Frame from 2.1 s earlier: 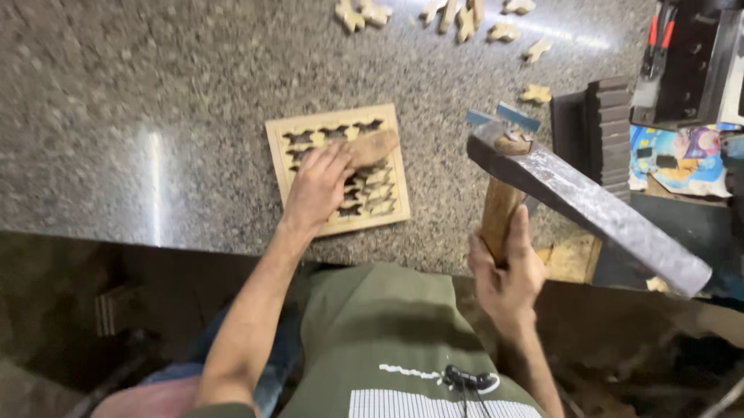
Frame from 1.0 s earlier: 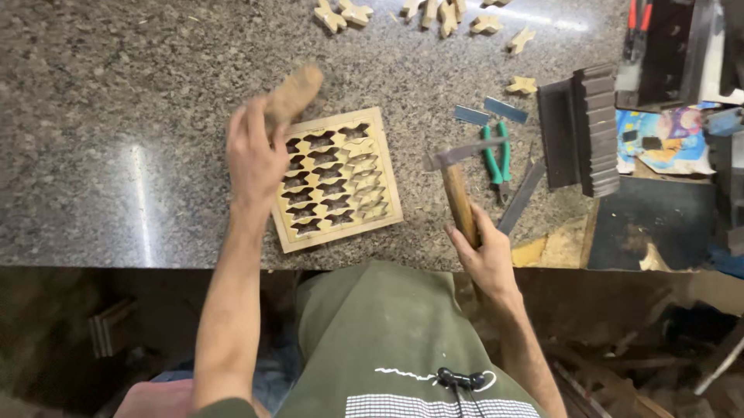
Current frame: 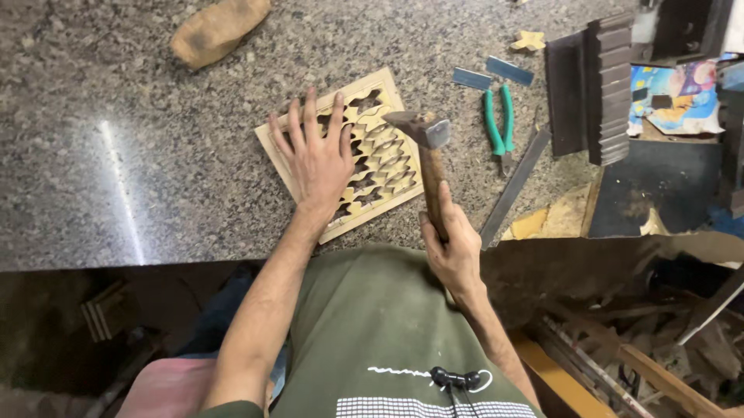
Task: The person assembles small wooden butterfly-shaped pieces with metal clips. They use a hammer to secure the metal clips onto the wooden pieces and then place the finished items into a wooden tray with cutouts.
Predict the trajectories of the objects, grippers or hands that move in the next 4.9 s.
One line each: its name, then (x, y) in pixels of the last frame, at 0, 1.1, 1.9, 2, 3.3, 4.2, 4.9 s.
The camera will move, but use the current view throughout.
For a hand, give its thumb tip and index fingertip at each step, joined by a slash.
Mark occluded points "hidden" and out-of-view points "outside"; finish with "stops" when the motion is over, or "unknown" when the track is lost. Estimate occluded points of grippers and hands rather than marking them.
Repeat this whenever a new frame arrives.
hammer with wooden handle: (431, 165) (421, 160) (414, 153) (418, 153) (433, 155) (416, 147) (409, 147)
square wooden tray with cutouts: (344, 156) (340, 145) (339, 149) (341, 147) (343, 144) (329, 141) (326, 146)
left hand: (347, 128)/(338, 93) (344, 125)/(347, 92) (344, 121)/(345, 92) (343, 121)/(344, 91) (344, 124)/(344, 91) (335, 114)/(343, 89) (331, 116)/(339, 92)
right hand: (421, 216)/(444, 179) (421, 214)/(439, 182) (412, 210)/(432, 172) (412, 209)/(433, 173) (423, 210)/(447, 177) (421, 202)/(437, 164) (416, 204)/(431, 167)

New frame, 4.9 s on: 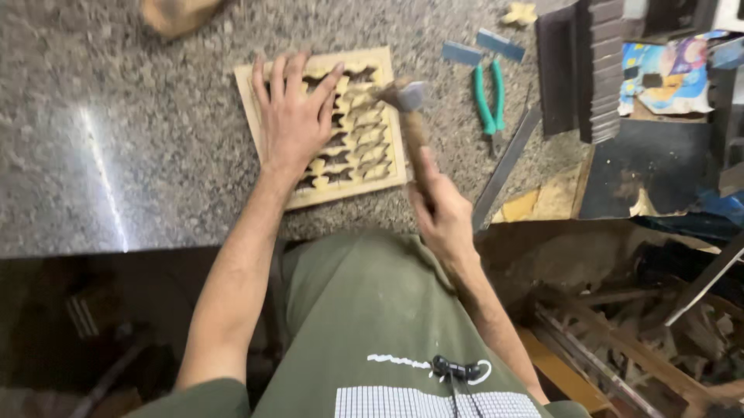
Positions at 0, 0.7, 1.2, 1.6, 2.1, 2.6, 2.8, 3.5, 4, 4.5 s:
hammer with wooden handle: (413, 131) (419, 141) (413, 132) (408, 126) (393, 129) (408, 125) (460, 131) (450, 146) (442, 149) (442, 149)
square wooden tray with cutouts: (322, 129) (325, 128) (323, 125) (320, 123) (325, 119) (324, 123) (327, 121) (330, 119) (334, 110) (333, 100)
green-handled pliers: (491, 107) (491, 107) (491, 107) (491, 107) (491, 107) (491, 107) (491, 107) (491, 107) (506, 91) (520, 95)
left hand: (329, 97)/(338, 71) (328, 96)/(337, 65) (328, 95)/(334, 62) (328, 95)/(333, 61) (328, 95)/(333, 62) (329, 95)/(335, 60) (328, 98)/(335, 62) (330, 96)/(336, 65) (368, 97)/(366, 75) (332, 74)/(331, 50)
right hand: (418, 190)/(435, 151) (409, 198)/(433, 158) (405, 189)/(431, 147) (406, 187)/(426, 144) (397, 193)/(409, 151) (407, 187)/(424, 144) (444, 187)/(472, 147) (464, 175)/(475, 150) (486, 105)/(516, 82) (519, 110)/(543, 93)

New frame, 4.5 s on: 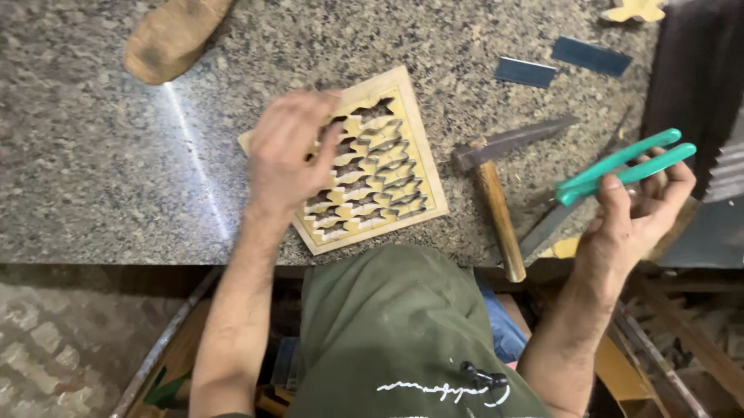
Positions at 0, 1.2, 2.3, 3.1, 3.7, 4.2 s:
square wooden tray with cutouts: (345, 160) (361, 193) (371, 185) (371, 180) stops
green-handled pliers: (610, 172) (462, 256) (452, 193) (448, 153) (474, 157) (457, 170)
left hand: (347, 124)/(346, 99) (325, 179)/(318, 153) (349, 161)/(354, 132) stops
right hand: (607, 178)/(654, 157) (492, 251)/(531, 245) (530, 225)/(555, 188) (525, 179)/(536, 143) (560, 183)/(557, 146) (540, 209)/(584, 174)

